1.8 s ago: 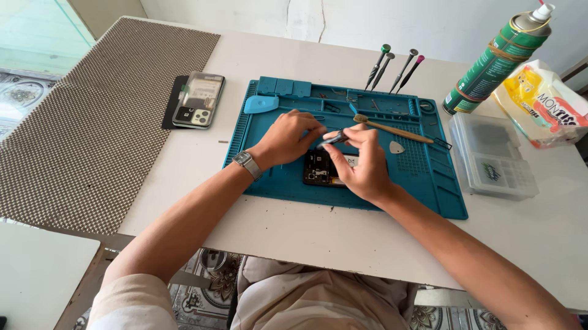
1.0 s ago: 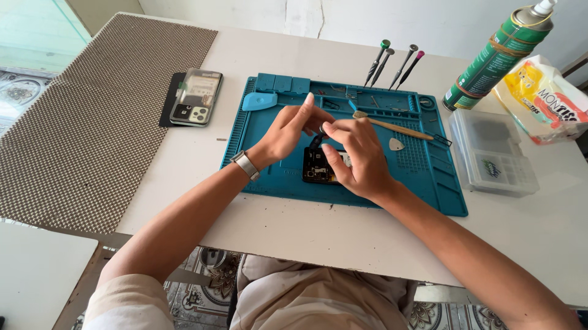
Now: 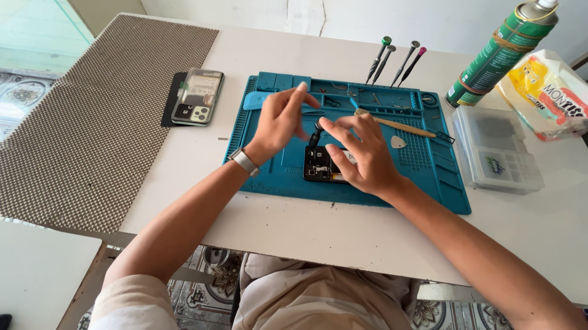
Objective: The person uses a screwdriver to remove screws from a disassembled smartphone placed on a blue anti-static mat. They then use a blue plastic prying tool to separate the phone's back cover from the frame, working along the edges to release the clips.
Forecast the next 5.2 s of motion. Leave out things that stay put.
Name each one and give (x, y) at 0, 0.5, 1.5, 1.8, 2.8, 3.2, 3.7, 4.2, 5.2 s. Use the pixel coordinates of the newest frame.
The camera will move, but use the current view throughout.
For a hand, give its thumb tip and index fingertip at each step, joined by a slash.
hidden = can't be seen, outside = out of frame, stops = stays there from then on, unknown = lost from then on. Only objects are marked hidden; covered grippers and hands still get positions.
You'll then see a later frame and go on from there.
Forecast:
left hand: (301, 88)/(315, 110) (300, 86)/(313, 108) (307, 89)/(330, 108) (296, 83)/(306, 111) (309, 89)/(324, 104) (314, 93)/(330, 106) (315, 96)/(328, 112) (309, 93)/(319, 118) (306, 88)/(312, 115)
right hand: (328, 147)/(322, 121) (329, 147)/(325, 122) (320, 132)/(317, 112) (311, 137)/(308, 116) (332, 131)/(326, 115) (330, 134)/(325, 115) (331, 134)/(326, 117) (329, 137)/(325, 119) (315, 151)/(327, 126)

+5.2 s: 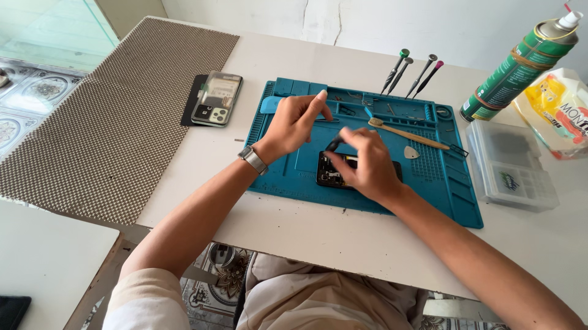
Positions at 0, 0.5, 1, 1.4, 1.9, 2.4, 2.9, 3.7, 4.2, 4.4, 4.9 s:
dark grey precision screwdriver: (334, 144) (347, 134) (368, 119) (372, 119) (372, 119) (341, 149) (335, 146) (336, 144) (328, 149) stops
left hand: (324, 94)/(328, 121) (332, 116)/(324, 134) (336, 147)/(337, 138) (336, 146)/(336, 138) (336, 140)/(333, 138) (340, 138)/(333, 138) (332, 141)/(333, 137) (333, 141)/(333, 137) (327, 142)/(333, 134) (330, 141)/(326, 140) (328, 101)/(342, 124)
right hand: (329, 156)/(343, 132) (342, 143)/(363, 118) (362, 124)/(390, 106) (366, 121)/(394, 104) (366, 121)/(393, 104) (334, 159)/(350, 135) (329, 156)/(341, 129) (330, 155)/(342, 129) (328, 160)/(330, 138) (335, 153)/(337, 127) (335, 153)/(337, 130)

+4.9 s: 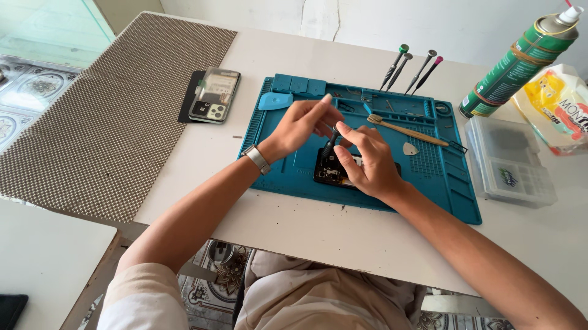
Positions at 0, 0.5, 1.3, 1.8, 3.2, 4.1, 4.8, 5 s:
left hand: (328, 97)/(341, 120) (328, 96)/(345, 123) (328, 98)/(346, 125) (329, 99)/(343, 127) (333, 105)/(337, 136) (327, 98)/(341, 124) (330, 101)/(332, 130) (329, 104)/(330, 131)
right hand: (334, 150)/(337, 126) (332, 148)/(332, 128) (332, 147)/(329, 127) (331, 149)/(329, 129) (329, 154)/(331, 138) (328, 147)/(331, 128) (318, 150)/(325, 128) (317, 153)/(333, 136)

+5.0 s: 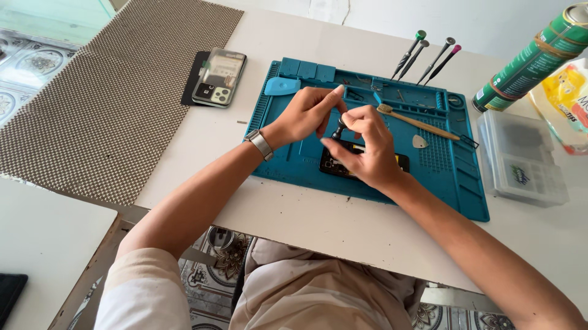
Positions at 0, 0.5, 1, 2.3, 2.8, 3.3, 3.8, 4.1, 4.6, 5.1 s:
dark grey precision screwdriver: (338, 132) (340, 135) (340, 132) (329, 137) (334, 136) (338, 134) (363, 117) (380, 105) (377, 109) (341, 138)
left hand: (340, 90)/(340, 119) (337, 90)/(356, 114) (337, 86)/(358, 113) (349, 92)/(352, 118) (346, 95)/(350, 118) (346, 95)/(348, 119) (343, 98)/(343, 116) (344, 134)/(344, 126) (344, 127)/(342, 123) (342, 125)/(341, 121)
right hand: (326, 142)/(344, 125) (350, 137)/(353, 123) (349, 137)/(352, 118) (339, 146)/(333, 122) (339, 145)/(340, 117) (337, 144)/(346, 116) (355, 123)/(378, 100) (376, 107)/(403, 89) (373, 112)/(397, 93) (336, 153)/(351, 125)

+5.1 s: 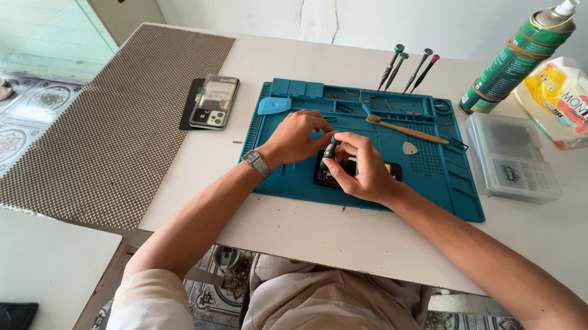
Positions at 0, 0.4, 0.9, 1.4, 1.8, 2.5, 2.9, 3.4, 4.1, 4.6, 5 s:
dark grey precision screwdriver: (331, 149) (331, 150) (330, 152) (328, 158) (326, 158) (324, 155) (324, 154) (324, 155) (320, 155) (324, 150) (325, 149)
left hand: (332, 137)/(331, 133) (330, 139)/(332, 134) (332, 139)/(331, 135) (333, 139)/(332, 135) (331, 140)/(331, 137) (324, 101)/(343, 131) (327, 108)/(344, 132) (330, 110)/(346, 133) (339, 113)/(345, 136) (333, 111)/(347, 135) (334, 110)/(344, 133)
right hand: (327, 164)/(338, 137) (328, 163)/(338, 138) (328, 164)/(338, 139) (319, 172)/(335, 144) (323, 169)/(331, 145) (329, 165)/(327, 139) (328, 165)/(328, 140) (325, 164)/(328, 140) (322, 166)/(323, 145) (325, 159)/(329, 137) (325, 160)/(328, 137)

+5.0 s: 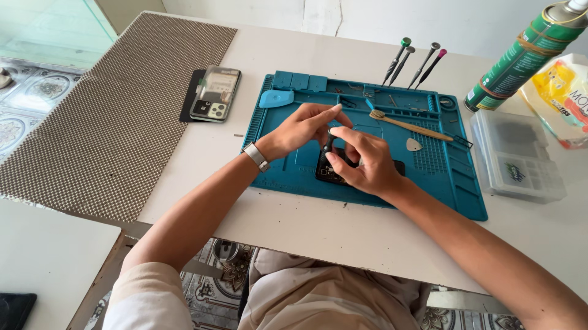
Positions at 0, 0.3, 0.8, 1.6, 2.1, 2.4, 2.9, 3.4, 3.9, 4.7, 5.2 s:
dark grey precision screwdriver: (328, 145) (327, 145) (324, 149) (328, 155) (368, 113) (370, 112) (375, 117) (367, 147) (360, 153) (353, 156) (352, 158)
left hand: (337, 104)/(347, 128) (332, 102)/(342, 126) (331, 102)/(343, 124) (333, 100)/(334, 125) (338, 133)/(338, 133) (340, 141)/(340, 136) (332, 131)/(332, 128) (333, 127)/(330, 127) (335, 129)/(331, 129) (344, 112)/(367, 134) (345, 116)/(364, 130)
right hand: (328, 156)/(332, 132) (328, 157)/(330, 132) (327, 160)/(328, 134) (322, 169)/(335, 143) (360, 119)/(388, 97) (364, 115)/(392, 93) (370, 120)/(402, 95) (362, 156)/(385, 130) (354, 164)/(374, 138) (357, 163)/(363, 143) (358, 162)/(362, 145)

